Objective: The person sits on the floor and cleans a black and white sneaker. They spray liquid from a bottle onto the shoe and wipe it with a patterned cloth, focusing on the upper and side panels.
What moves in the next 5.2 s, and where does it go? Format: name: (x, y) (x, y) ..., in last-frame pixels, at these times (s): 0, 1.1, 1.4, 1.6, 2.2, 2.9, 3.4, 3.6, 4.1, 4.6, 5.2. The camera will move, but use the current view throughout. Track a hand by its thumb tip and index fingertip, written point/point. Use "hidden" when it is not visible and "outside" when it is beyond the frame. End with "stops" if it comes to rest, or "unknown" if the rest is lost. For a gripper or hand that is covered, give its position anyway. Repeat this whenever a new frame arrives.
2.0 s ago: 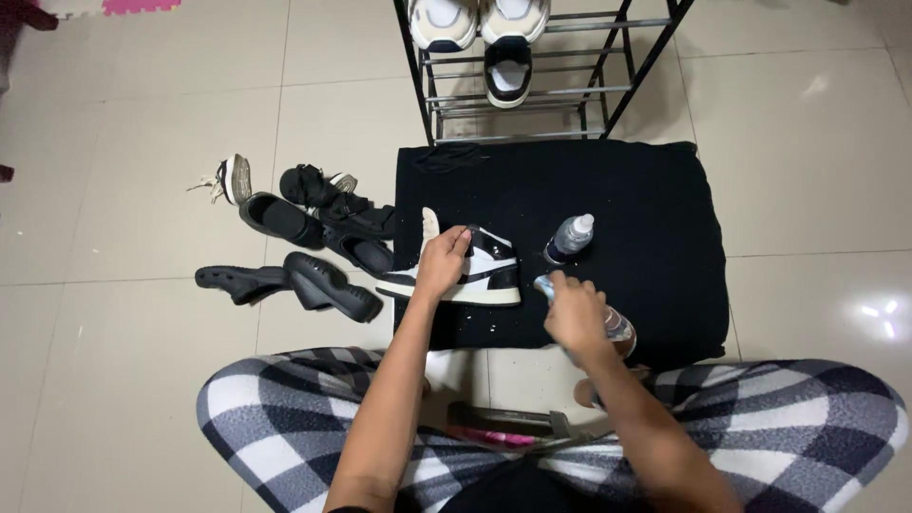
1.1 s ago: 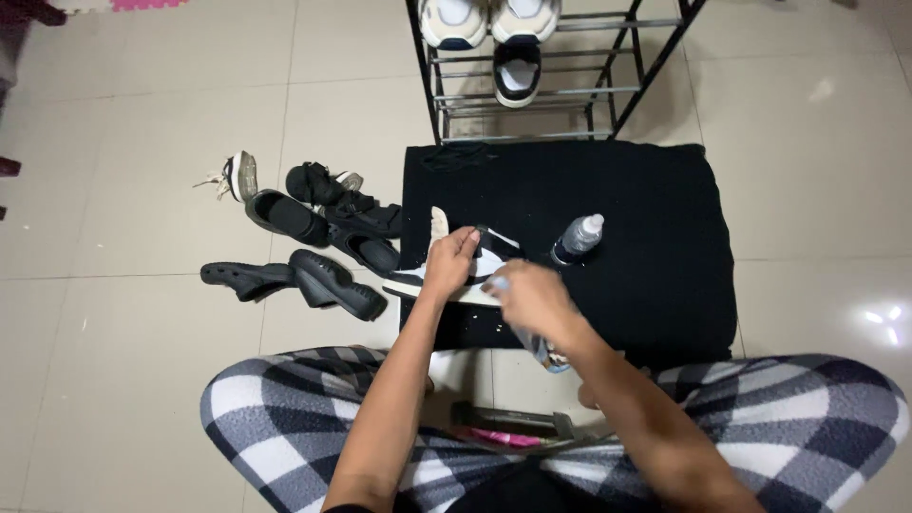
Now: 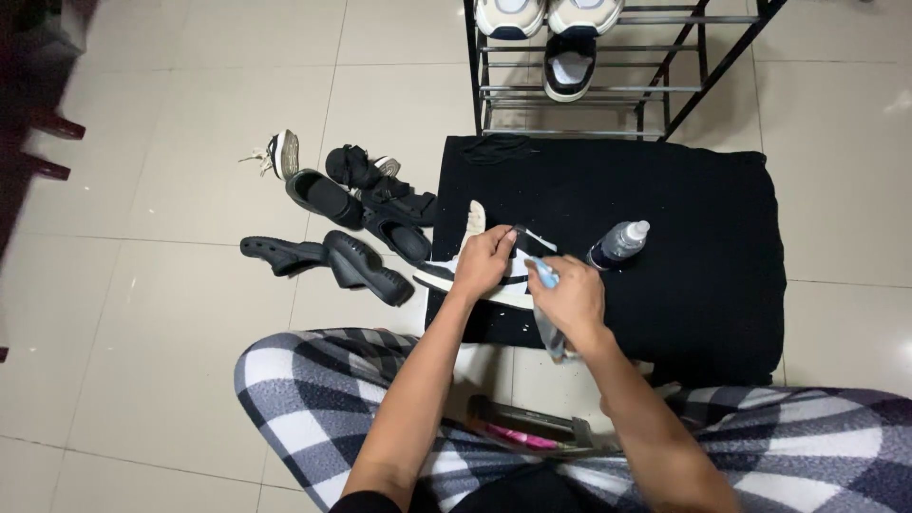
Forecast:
multicolored patterned cloth: (550, 316) (568, 308) (570, 299) (567, 311) (582, 301) (570, 312) (568, 319) (568, 325) (578, 325) (576, 321) (569, 320)
right hand: (530, 268)/(539, 260) (542, 258)/(542, 245) (542, 246)/(543, 231) (539, 264)/(539, 251) (530, 266)/(529, 246) (541, 259)/(537, 250) (549, 265)/(546, 256) (557, 281)/(550, 257) (551, 306)/(541, 258) (549, 300)/(531, 256) (560, 297)/(523, 251)

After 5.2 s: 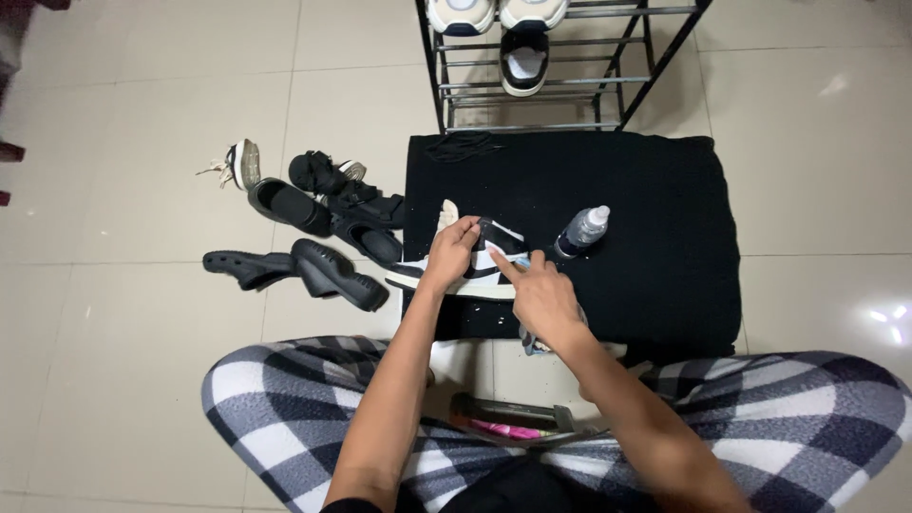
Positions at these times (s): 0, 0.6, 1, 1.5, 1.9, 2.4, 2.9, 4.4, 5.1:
multicolored patterned cloth: (542, 313) (537, 308) (535, 307) (537, 309) (535, 306) (528, 313) (555, 310) (590, 292) (648, 274)
right hand: (531, 291)/(492, 249) (519, 286)/(490, 244) (522, 284)/(506, 252) (520, 284)/(513, 260) (511, 276)/(532, 274) (508, 268)/(505, 262) (503, 287)/(519, 258) (557, 293)/(560, 281) (599, 205)/(569, 218)

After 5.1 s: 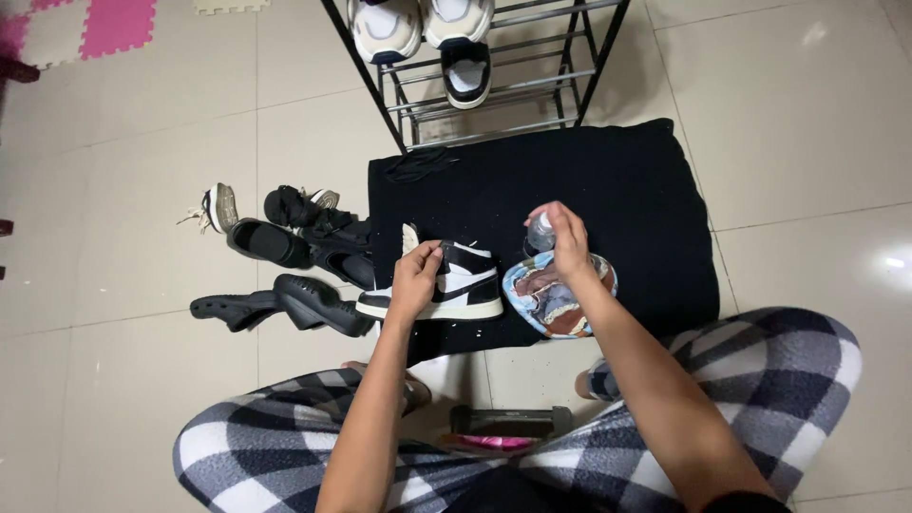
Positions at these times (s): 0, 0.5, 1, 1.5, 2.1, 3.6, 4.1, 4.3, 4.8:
clear spray bottle with purple label: (540, 237) (570, 265) (541, 319) (534, 316) (525, 315) (519, 320) (518, 327) stops
right hand: (556, 203)/(531, 218) (666, 194)/(606, 240) (603, 231)/(557, 308) (571, 227)/(535, 307) (505, 248)/(500, 288) (496, 263)/(495, 305) (492, 272)/(494, 313) stops

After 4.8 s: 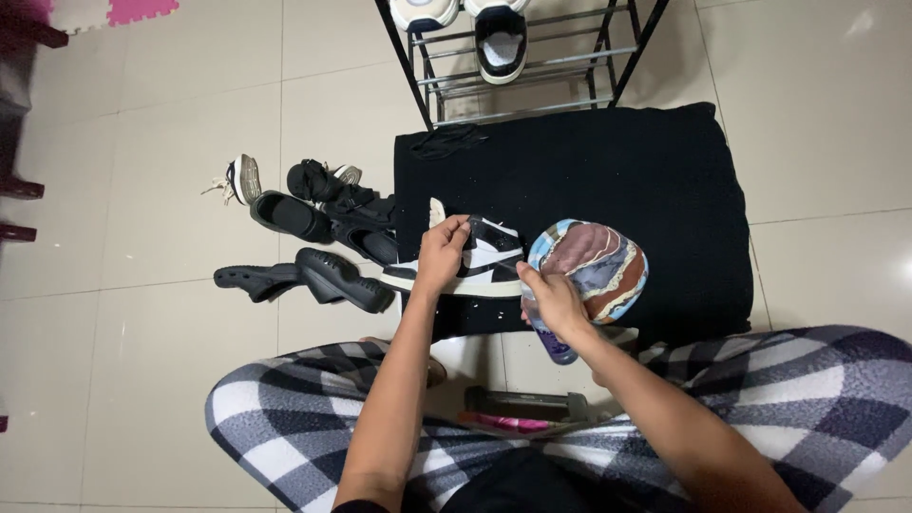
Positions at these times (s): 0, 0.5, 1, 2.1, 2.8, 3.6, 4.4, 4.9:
multicolored patterned cloth: (589, 271) (589, 271) (589, 271) (589, 271) (587, 267) (541, 277) (539, 271) (551, 269)
clear spray bottle with purple label: (549, 318) (547, 329) (544, 327) (560, 161) stops
right hand: (521, 260)/(521, 301) (514, 274)/(519, 314) (513, 274)/(521, 315) (565, 248)/(588, 211) (564, 274)/(538, 253) (507, 291)/(481, 284) (500, 272)/(478, 261) (515, 258)/(491, 236)

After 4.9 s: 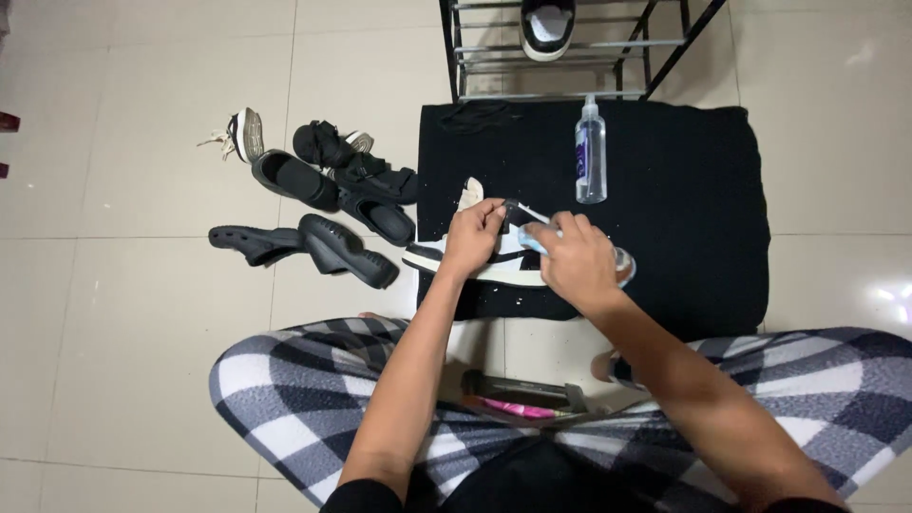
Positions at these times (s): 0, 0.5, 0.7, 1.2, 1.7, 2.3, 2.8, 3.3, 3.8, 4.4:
multicolored patterned cloth: (593, 259) (581, 261) (587, 276) (592, 260) (583, 260) (585, 279) (583, 273) (570, 270) (599, 251) (587, 256)
right hand: (544, 247)/(523, 222) (540, 235)/(524, 206) (542, 239)/(528, 214) (539, 228)/(524, 209) (547, 230)/(526, 211) (562, 235)/(545, 220) (557, 223)/(548, 204) (540, 223)/(532, 202) (546, 236)/(529, 214) (534, 256)/(514, 234)

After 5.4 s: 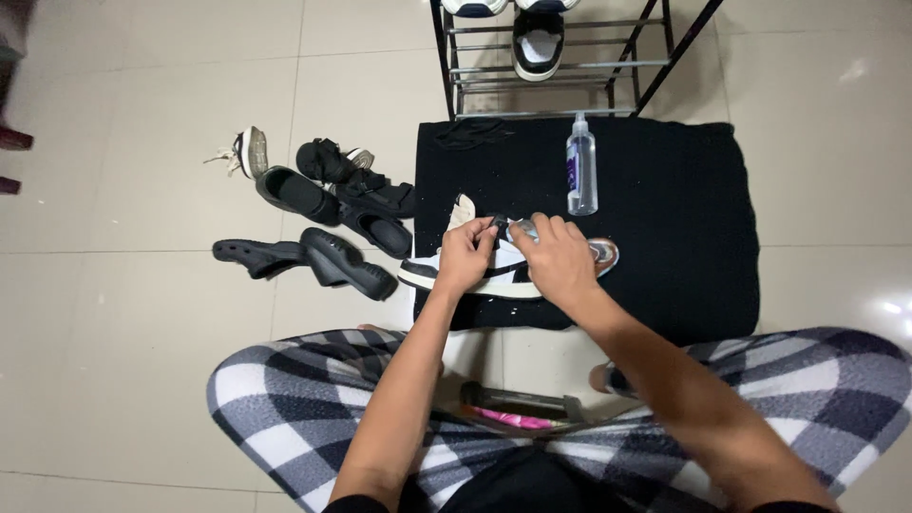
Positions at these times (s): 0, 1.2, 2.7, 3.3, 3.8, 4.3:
multicolored patterned cloth: (584, 254) (617, 287) stops
clear spray bottle with purple label: (581, 168) (585, 168) (572, 321) (545, 295) (544, 289) (545, 286)
left hand: (495, 228)/(498, 221) (489, 230)/(495, 221) (468, 224)/(486, 212) (474, 230)/(495, 220) stops
right hand: (536, 249)/(513, 226) (577, 209)/(589, 204) (540, 273)/(534, 228) (524, 283)/(536, 225) (525, 279)/(536, 228) (526, 275)/(541, 223)

